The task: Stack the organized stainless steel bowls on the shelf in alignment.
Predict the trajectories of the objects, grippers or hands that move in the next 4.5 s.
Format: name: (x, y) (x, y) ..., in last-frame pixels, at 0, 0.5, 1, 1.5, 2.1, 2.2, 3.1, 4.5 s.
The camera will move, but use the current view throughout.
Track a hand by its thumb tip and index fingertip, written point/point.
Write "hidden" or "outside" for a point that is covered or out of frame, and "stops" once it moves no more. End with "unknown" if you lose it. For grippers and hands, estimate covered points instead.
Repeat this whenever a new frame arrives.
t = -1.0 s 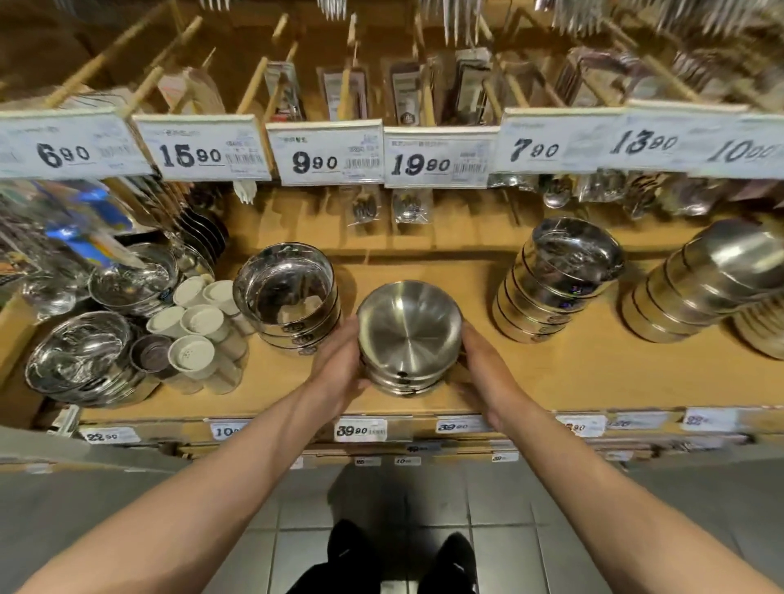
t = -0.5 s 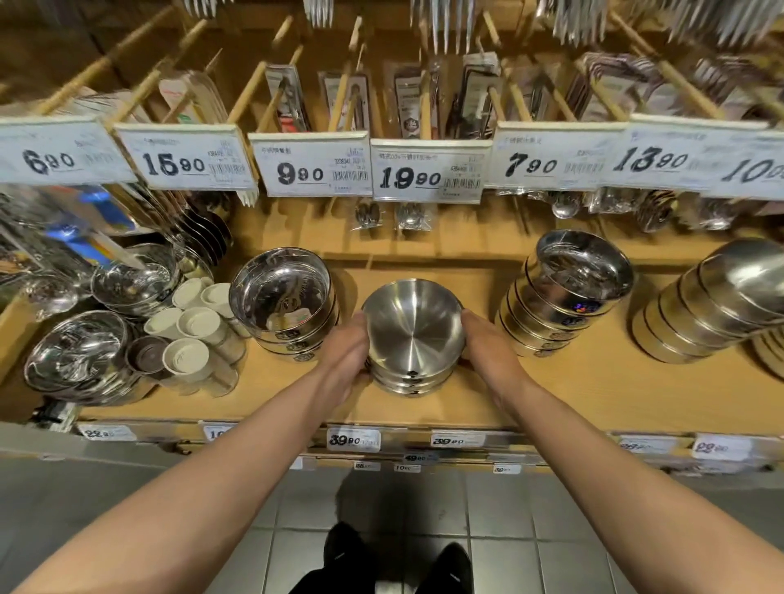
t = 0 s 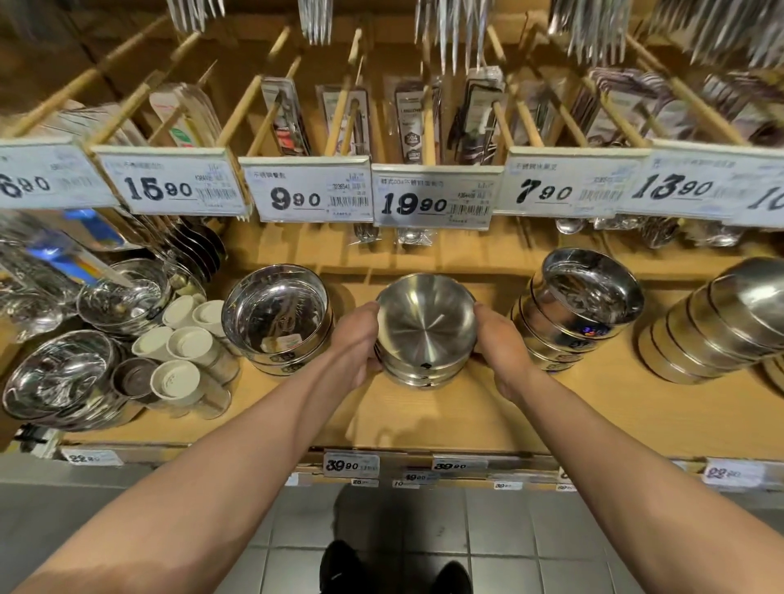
short stack of wide polished steel bowls: (278, 317) (278, 317) (278, 317) (287, 326) (291, 328) stops
left hand: (383, 313)/(397, 320) (384, 321)/(397, 324) (225, 335)/(258, 332) (237, 316)/(272, 319) (240, 311)/(270, 318) (243, 309)/(271, 314) (373, 325)/(388, 326) (538, 311)/(586, 317)
right hand: (469, 305)/(447, 316) (475, 309)/(453, 313) (328, 307)/(316, 296) (319, 307)/(295, 310) (330, 312)/(309, 322) (330, 308)/(306, 322) (483, 325)/(459, 332) (615, 307)/(588, 318)

